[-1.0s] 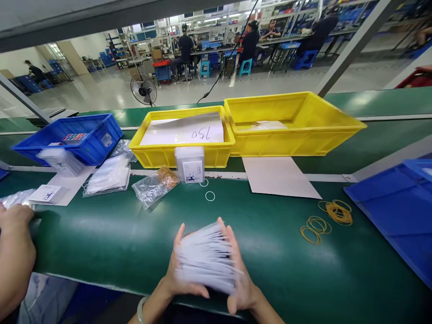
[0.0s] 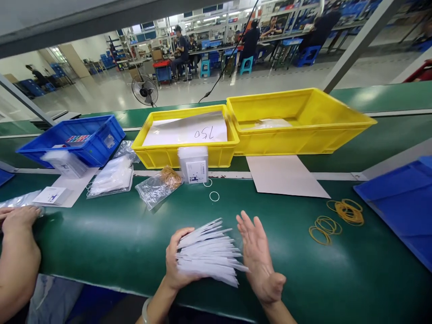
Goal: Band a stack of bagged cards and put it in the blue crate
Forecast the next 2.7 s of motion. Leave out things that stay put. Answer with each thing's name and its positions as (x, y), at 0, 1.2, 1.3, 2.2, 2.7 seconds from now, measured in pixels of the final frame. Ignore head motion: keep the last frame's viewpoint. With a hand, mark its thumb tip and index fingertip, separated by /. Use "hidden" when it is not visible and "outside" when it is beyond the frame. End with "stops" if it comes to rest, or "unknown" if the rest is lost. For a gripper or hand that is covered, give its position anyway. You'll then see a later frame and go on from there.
large stack of bagged cards: hidden (206, 249) (207, 252) (208, 246) (209, 240)
right hand: (284, 276)/(253, 219) (250, 266)/(239, 212) (259, 259)/(243, 211) (210, 194)/(210, 191) (208, 191)/(208, 188)

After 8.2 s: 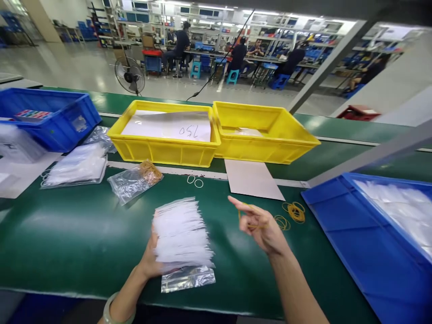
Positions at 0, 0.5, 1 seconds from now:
yellow rubber band: (240, 219) (202, 218) (199, 242)
right hand: (257, 219)/(240, 207) (196, 247)/(170, 202) (196, 275)/(175, 218)

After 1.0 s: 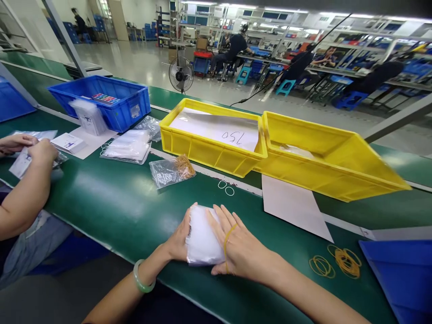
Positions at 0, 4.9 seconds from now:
right hand: (217, 274)/(205, 213) (274, 235)/(264, 226)

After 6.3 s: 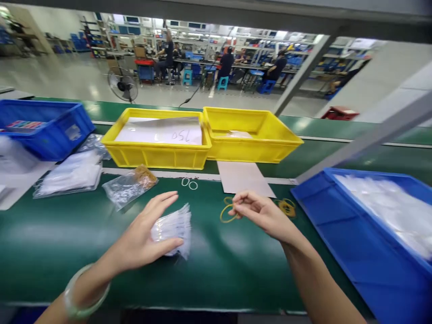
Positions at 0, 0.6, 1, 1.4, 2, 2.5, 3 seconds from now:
large stack of bagged cards: (173, 231) (162, 239) stops
yellow rubber band: (228, 213) (135, 274) (147, 277) (116, 260) outside outside hidden
left hand: (179, 238)/(179, 199) (86, 273)/(67, 319) (112, 286)/(123, 236) (71, 283)/(69, 308) outside outside (72, 286)/(92, 293)
right hand: (236, 205)/(236, 204) (184, 241)/(190, 246) (175, 258)/(178, 269) (164, 247)/(151, 254) (172, 277)/(165, 283) (128, 222)/(125, 223) (158, 253)/(149, 241)

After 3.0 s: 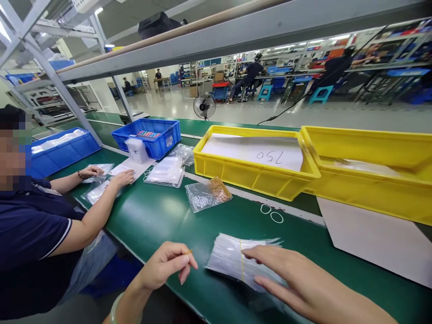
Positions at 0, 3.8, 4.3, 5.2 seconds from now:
yellow rubber band: hidden hidden outside (258, 253)
right hand: (255, 273)/(239, 253) outside outside (261, 255)/(259, 257)

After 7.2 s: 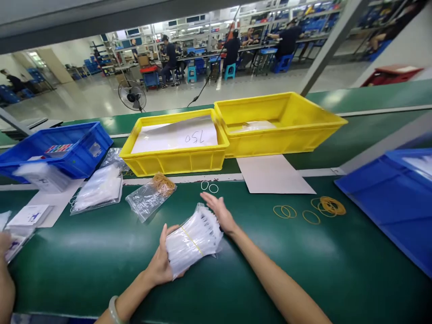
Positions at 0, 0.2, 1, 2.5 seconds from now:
large stack of bagged cards: (193, 240) (190, 237) (188, 241) (192, 259)
yellow rubber band: (192, 241) (191, 240) (188, 245) (196, 259)
left hand: (186, 265)/(165, 227) (184, 255)/(168, 227) unknown
right hand: (223, 200)/(203, 199) (215, 220)/(197, 211) (217, 221)/(192, 213) (211, 228)/(187, 223)

